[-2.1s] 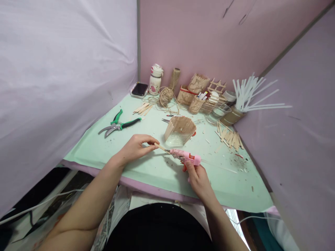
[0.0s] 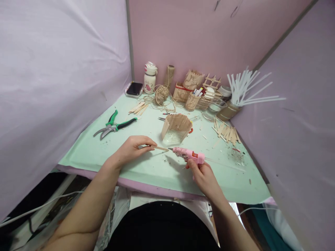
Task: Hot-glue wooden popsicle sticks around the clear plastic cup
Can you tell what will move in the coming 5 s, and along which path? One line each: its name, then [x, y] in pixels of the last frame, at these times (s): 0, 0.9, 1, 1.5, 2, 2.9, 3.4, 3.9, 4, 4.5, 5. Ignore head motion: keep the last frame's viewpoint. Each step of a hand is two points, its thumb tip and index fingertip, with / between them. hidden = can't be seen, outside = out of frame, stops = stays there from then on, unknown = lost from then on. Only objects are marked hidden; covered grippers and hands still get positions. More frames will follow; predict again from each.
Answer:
pink hot glue gun: [191, 155] [186, 155] [186, 155] [186, 155] [189, 155] [192, 153] [191, 154] [216, 165] [221, 168] [220, 169] [219, 172]
wooden popsicle stick: [160, 148] [158, 150] [158, 150] [158, 150] [161, 149] [162, 149] [163, 149] [159, 146] [159, 142] [163, 137] [168, 136]
left hand: [155, 147]/[157, 147] [155, 150]/[159, 152] [155, 150]/[159, 151] [155, 150]/[159, 151] [155, 150]/[158, 151] [154, 150]/[158, 151] [155, 149]/[158, 151] [153, 144]/[155, 143] [153, 142]/[155, 141] [161, 137]/[162, 138] [166, 137]/[168, 127]

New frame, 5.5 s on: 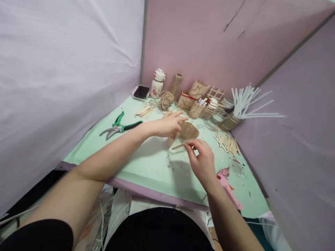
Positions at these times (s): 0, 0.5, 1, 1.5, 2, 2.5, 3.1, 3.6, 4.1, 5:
left hand: [172, 137]/[174, 138] [177, 140]/[178, 142] [178, 140]/[177, 142] [178, 139]/[177, 142] [180, 141]/[178, 143] [180, 141]/[179, 143] [180, 142]/[179, 143] [181, 142]/[177, 144] [180, 142]/[179, 143] [180, 142]/[181, 143]
right hand: [185, 144]/[184, 147] [186, 147]/[185, 150] [185, 145]/[184, 149] [184, 144]/[185, 148] [183, 144]/[186, 149] [183, 145]/[187, 150] [185, 141]/[186, 142] [185, 141]/[186, 142] [180, 149]/[184, 137] [180, 148]/[185, 139]

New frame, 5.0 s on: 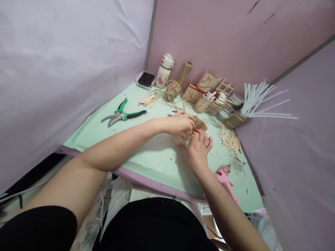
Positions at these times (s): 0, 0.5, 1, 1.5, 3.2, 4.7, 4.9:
clear plastic cup covered with popsicle sticks: [190, 130] [190, 130] [190, 130] [189, 131] [191, 130] [191, 141] [191, 141]
left hand: [185, 136]/[185, 137] [184, 136]/[185, 138] [183, 137]/[186, 138] [185, 138]/[185, 138] [192, 135]/[189, 131] [196, 138]/[190, 137] [196, 138]/[190, 136]
right hand: [184, 141]/[190, 133] [187, 140]/[188, 135] [189, 139]/[189, 136] [194, 134]/[194, 138] [193, 149]/[194, 150] [205, 145]/[203, 151] [206, 145]/[204, 150]

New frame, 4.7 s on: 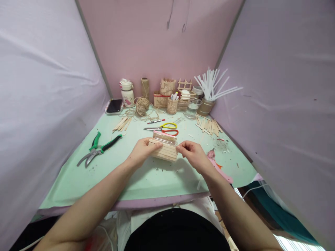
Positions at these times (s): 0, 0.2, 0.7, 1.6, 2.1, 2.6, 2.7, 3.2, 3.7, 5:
clear plastic cup covered with popsicle sticks: [164, 147] [164, 147] [165, 148] [166, 149] [158, 138] [161, 142] [159, 143] [156, 142] [159, 141] [159, 141]
left hand: [165, 144]/[163, 144] [164, 144]/[163, 143] [166, 150]/[168, 146] [163, 140]/[165, 146] [156, 135]/[154, 140] [156, 149]/[162, 137] [153, 150]/[154, 123] [155, 160]/[156, 136] [155, 159]/[156, 142] [154, 160]/[156, 141]
right hand: [176, 146]/[179, 151] [177, 145]/[179, 150] [170, 142]/[165, 143] [181, 142]/[178, 143] [187, 142]/[183, 143] [179, 147]/[177, 149] [179, 145]/[177, 147] [151, 155]/[151, 135] [154, 155]/[150, 141] [159, 153]/[162, 125]

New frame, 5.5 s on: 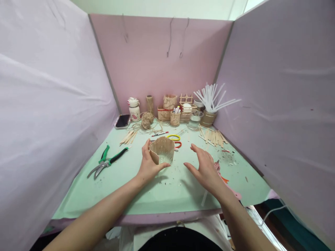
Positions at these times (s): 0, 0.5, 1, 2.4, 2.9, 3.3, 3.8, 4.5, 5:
clear plastic cup covered with popsicle sticks: [162, 151] [140, 140] [112, 140] [159, 150] stops
wooden popsicle stick: hidden hidden hidden hidden hidden hidden hidden [203, 144] [164, 161]
left hand: [168, 163]/[149, 139] [129, 137]/[139, 132] [115, 140]/[129, 131] [159, 160]/[148, 135] [138, 141]/[134, 136] [137, 142]/[139, 141] [137, 137]/[141, 149] [140, 141]/[141, 144] [144, 153]/[144, 161]
right hand: [186, 161]/[190, 145] [189, 162]/[191, 148] [182, 168]/[183, 156] [208, 155]/[209, 146] [231, 146]/[232, 141] [222, 142]/[222, 140] [210, 139]/[211, 136] [207, 143]/[209, 144] [175, 169]/[174, 170]

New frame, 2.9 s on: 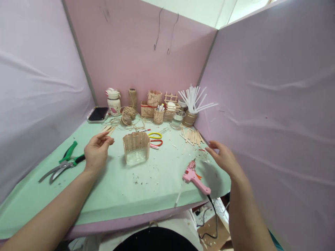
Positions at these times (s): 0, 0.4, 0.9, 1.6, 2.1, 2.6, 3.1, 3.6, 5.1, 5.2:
pink hot glue gun: [192, 176] [192, 176] [192, 176] [192, 176] [192, 176] [192, 176] [192, 176] [189, 171] [157, 182] [157, 181]
wooden popsicle stick: hidden hidden hidden [182, 144] [140, 161] [122, 180] [111, 176] [109, 176] [124, 175] [124, 175]
left hand: [113, 138]/[109, 132] [112, 140]/[114, 138] [112, 134]/[117, 147] [116, 139]/[117, 142] [118, 153]/[118, 161] [116, 176]/[122, 173] [102, 174]/[105, 170] [101, 176]/[105, 173] [116, 185]/[120, 179] [117, 184]/[120, 179]
right hand: [206, 147]/[207, 142] [199, 143]/[200, 141] [190, 139]/[190, 137] [186, 143]/[188, 144] [152, 170]/[150, 171] [134, 194]/[129, 186] [195, 185]/[200, 181] [187, 176]/[194, 179] [152, 188]/[152, 192] [152, 187]/[151, 191]

